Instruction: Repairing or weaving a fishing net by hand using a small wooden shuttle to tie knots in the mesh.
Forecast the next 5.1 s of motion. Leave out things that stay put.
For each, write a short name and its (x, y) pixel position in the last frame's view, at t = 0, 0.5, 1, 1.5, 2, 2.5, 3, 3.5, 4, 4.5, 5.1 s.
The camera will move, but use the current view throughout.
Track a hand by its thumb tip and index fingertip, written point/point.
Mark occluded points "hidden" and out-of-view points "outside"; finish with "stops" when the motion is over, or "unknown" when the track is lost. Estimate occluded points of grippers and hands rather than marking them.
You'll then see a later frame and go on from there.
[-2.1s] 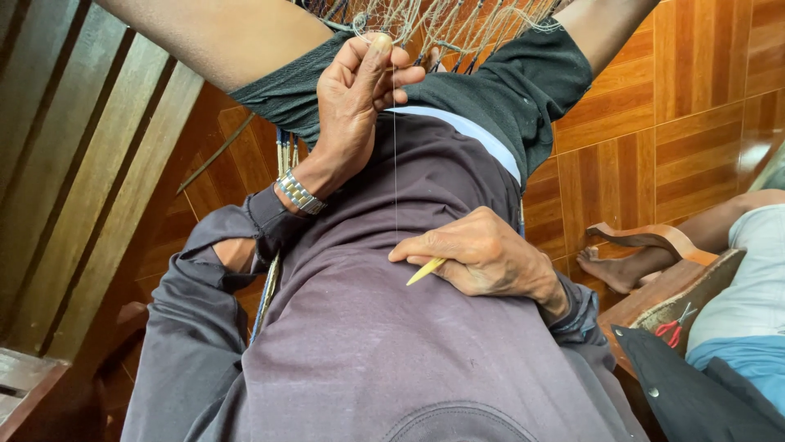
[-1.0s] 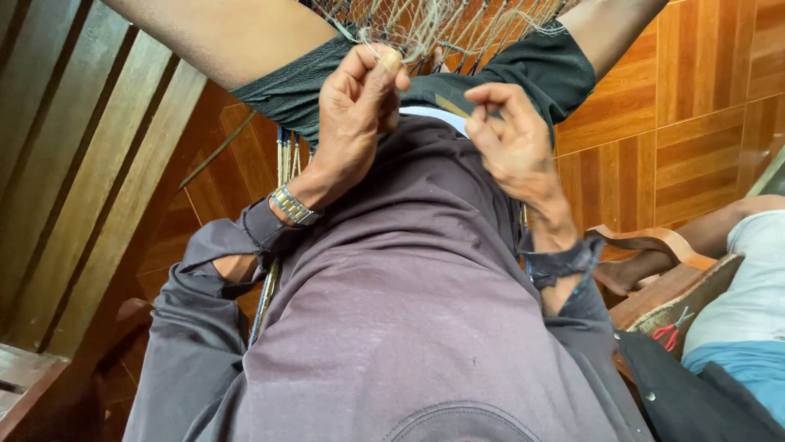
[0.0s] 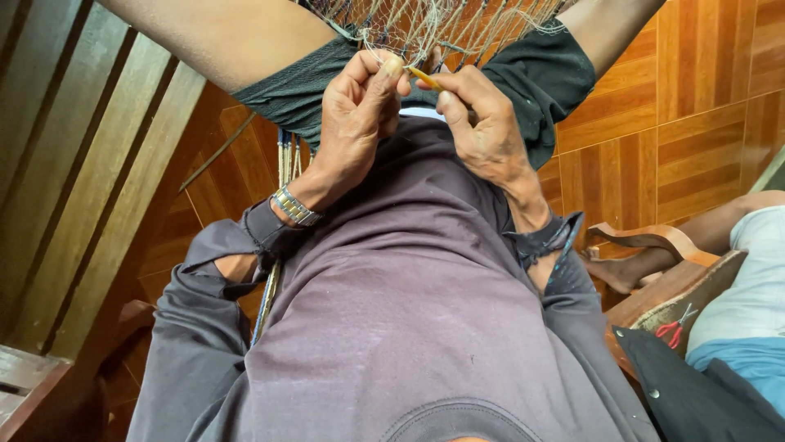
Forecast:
yellow wooden netting shuttle: (439, 87) (434, 84) (425, 86) (482, 171) (443, 159) (447, 99) (490, 150) (581, 203) (452, 212) (392, 276) (558, 158)
left hand: (393, 63)/(398, 76) (394, 65)/(401, 78) (409, 82)/(415, 85) (399, 68)/(397, 76) (382, 56)/(387, 60) (396, 66)/(395, 69) (384, 56)/(388, 63) (394, 59)/(398, 65) (390, 55)/(395, 59) (393, 53)/(391, 58) (363, 43)/(366, 53)
right hand: (443, 94)/(419, 87) (445, 93)/(427, 82) (418, 98)/(439, 44) (505, 189)/(485, 162) (438, 137)/(420, 122) (445, 110)/(449, 96) (490, 150)/(458, 123) (617, 213)/(548, 182) (430, 219)/(410, 209) (378, 274)/(355, 263) (562, 156)/(528, 126)

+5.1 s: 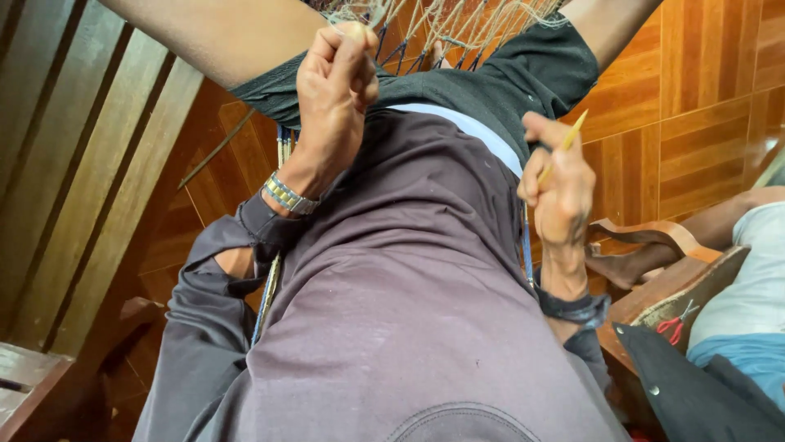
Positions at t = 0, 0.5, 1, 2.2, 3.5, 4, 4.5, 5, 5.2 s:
yellow wooden netting shuttle: (559, 152) (445, 88) (438, 74) (431, 72) (417, 83) (467, 146) (430, 109) (458, 116) (475, 162)
fine mesh fishing net: (411, 15) (429, 19) (423, 19) (429, 22) (435, 19) (424, 19) (428, 18) (420, 17) (416, 16)
left hand: (360, 35)/(364, 46) (400, 62)/(402, 76) (400, 61)/(406, 76) (407, 67)/(410, 82) (406, 72)/(409, 82) (388, 54)/(394, 59) (393, 60)/(394, 66) (392, 53)/(404, 55) (391, 50)/(393, 59)
right hand: (564, 151)/(529, 121) (461, 94)/(446, 71) (457, 83)/(438, 68) (445, 83)/(446, 74) (417, 81)/(413, 57) (479, 128)/(455, 124) (436, 117)/(422, 104) (448, 115)/(429, 98) (481, 177)/(463, 149)

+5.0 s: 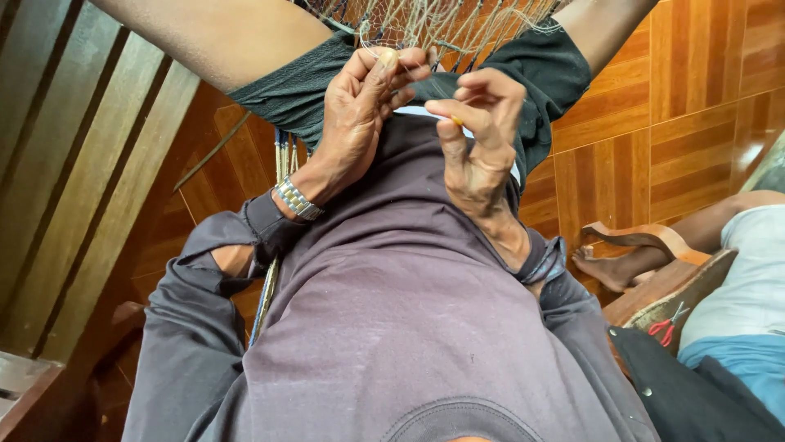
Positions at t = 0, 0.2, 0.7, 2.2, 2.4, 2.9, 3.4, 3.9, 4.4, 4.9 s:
yellow wooden netting shuttle: (457, 122) (475, 168) (545, 149) (522, 137) (455, 97) (428, 79) (427, 82) (416, 75) (475, 168) (443, 148)
left hand: (392, 60)/(403, 62) (391, 57)/(393, 66) (397, 57)/(403, 61) (386, 47)/(388, 62) (400, 66)/(402, 75) (407, 73)/(409, 81) (415, 83)/(404, 100) (409, 79)/(403, 88) (401, 69)/(402, 74) (401, 72)/(399, 76)
right hand: (448, 121)/(429, 104) (481, 182)/(463, 154) (555, 136)/(533, 133) (517, 148)/(497, 140) (462, 108)/(447, 81) (438, 94)/(420, 70) (418, 101)/(452, 68) (410, 76)/(409, 60) (497, 145)/(479, 144) (437, 127)/(424, 113)

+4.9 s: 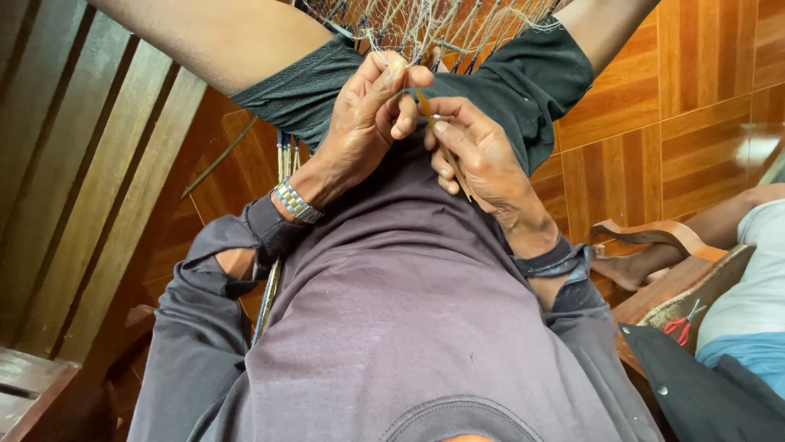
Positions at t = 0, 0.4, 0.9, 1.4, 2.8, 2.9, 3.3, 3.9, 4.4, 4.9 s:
yellow wooden netting shuttle: (443, 145) (459, 86) (545, 96) (439, 126) (474, 197) (473, 215) (467, 243) (468, 248) (490, 122) (564, 106)
fine mesh fishing net: (423, 27) (426, 28) (414, 25) (417, 24) (414, 22) (415, 22) (421, 22) (415, 18) (395, 9) (444, 22)
left hand: (398, 70)/(397, 75) (400, 72)/(405, 72) (381, 58)/(382, 66) (383, 59)/(382, 66) (389, 56)/(392, 57) (390, 56)/(393, 63) (394, 53)/(395, 58) (373, 27)/(366, 30) (344, 46)/(330, 55) (309, 46)/(300, 51)
right hand: (436, 125)/(423, 111) (440, 95)/(453, 50) (572, 93)/(554, 64) (444, 130)/(432, 102) (433, 168)/(418, 155) (428, 185)/(415, 171) (416, 231)/(398, 224) (420, 235)/(405, 232) (480, 69)/(425, 88) (587, 59)/(572, 43)

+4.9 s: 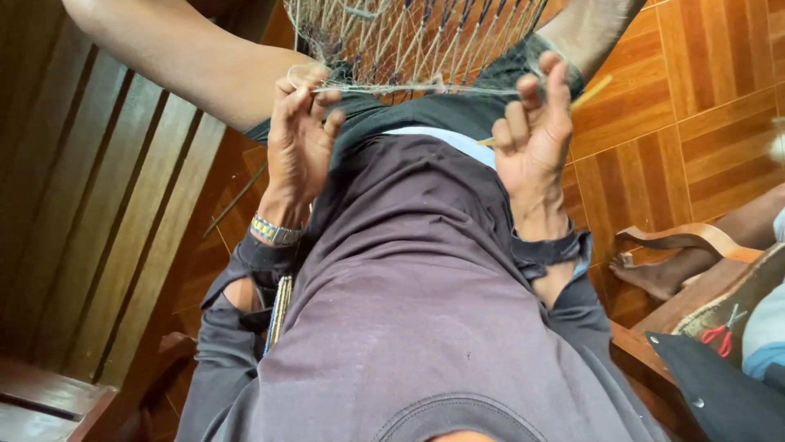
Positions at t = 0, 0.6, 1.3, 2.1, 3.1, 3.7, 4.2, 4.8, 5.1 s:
yellow wooden netting shuttle: (547, 118) (585, 148) (579, 166) (779, 140) hidden (485, 133) (593, 159) (666, 149) (624, 88)
fine mesh fishing net: (423, 55) (461, 62) (431, 63) (531, 47) (534, 18) (474, 30) (466, 75) (464, 37) (393, 25)
left hand: (306, 88)/(299, 92) (308, 61)/(311, 42) (228, 73)/(198, 55) (286, 61)/(297, 63) (407, 91)/(408, 97) (445, 118)/(448, 117) (275, 45)/(309, 50) (96, 25)/(124, 5) (57, 71)/(66, 41)
right hand: (561, 74)/(547, 61) (613, 113)/(596, 115) (580, 131)/(572, 135) outside unknown

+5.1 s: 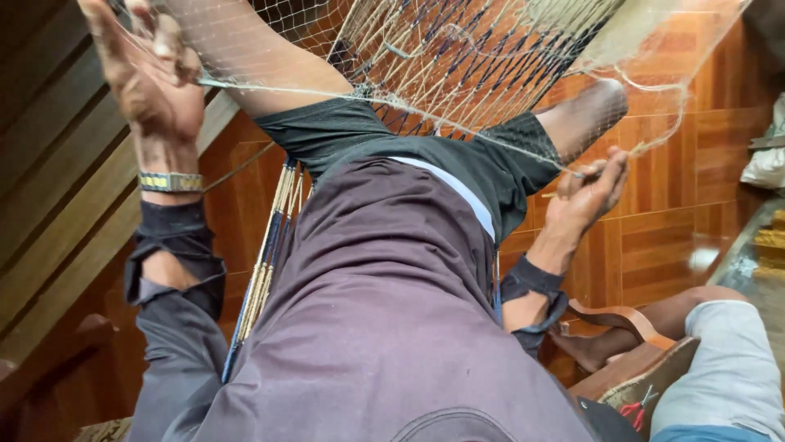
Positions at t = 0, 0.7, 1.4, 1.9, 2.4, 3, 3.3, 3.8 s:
yellow wooden netting shuttle: (595, 173) (601, 167) (594, 158) (571, 167) (562, 189) (491, 291) (434, 257) (383, 238)
fine mesh fishing net: (429, 68) (417, 78) (414, 77) (423, 86) (440, 86) stops
left hand: (95, 12)/outside (149, 45)/(101, 21) outside (156, 31)/(155, 25) (202, 50)/(204, 49) (468, 159)/(465, 177) (500, 165)/(500, 187) (467, 185)/(489, 177)
right hand: (573, 199)/(562, 196) (604, 147)/(588, 146) (603, 146)/(587, 147) (578, 147)/(563, 146) (541, 182)/(545, 176) (461, 294)/(460, 297) (424, 256)/(405, 251) (392, 260)/(386, 235)

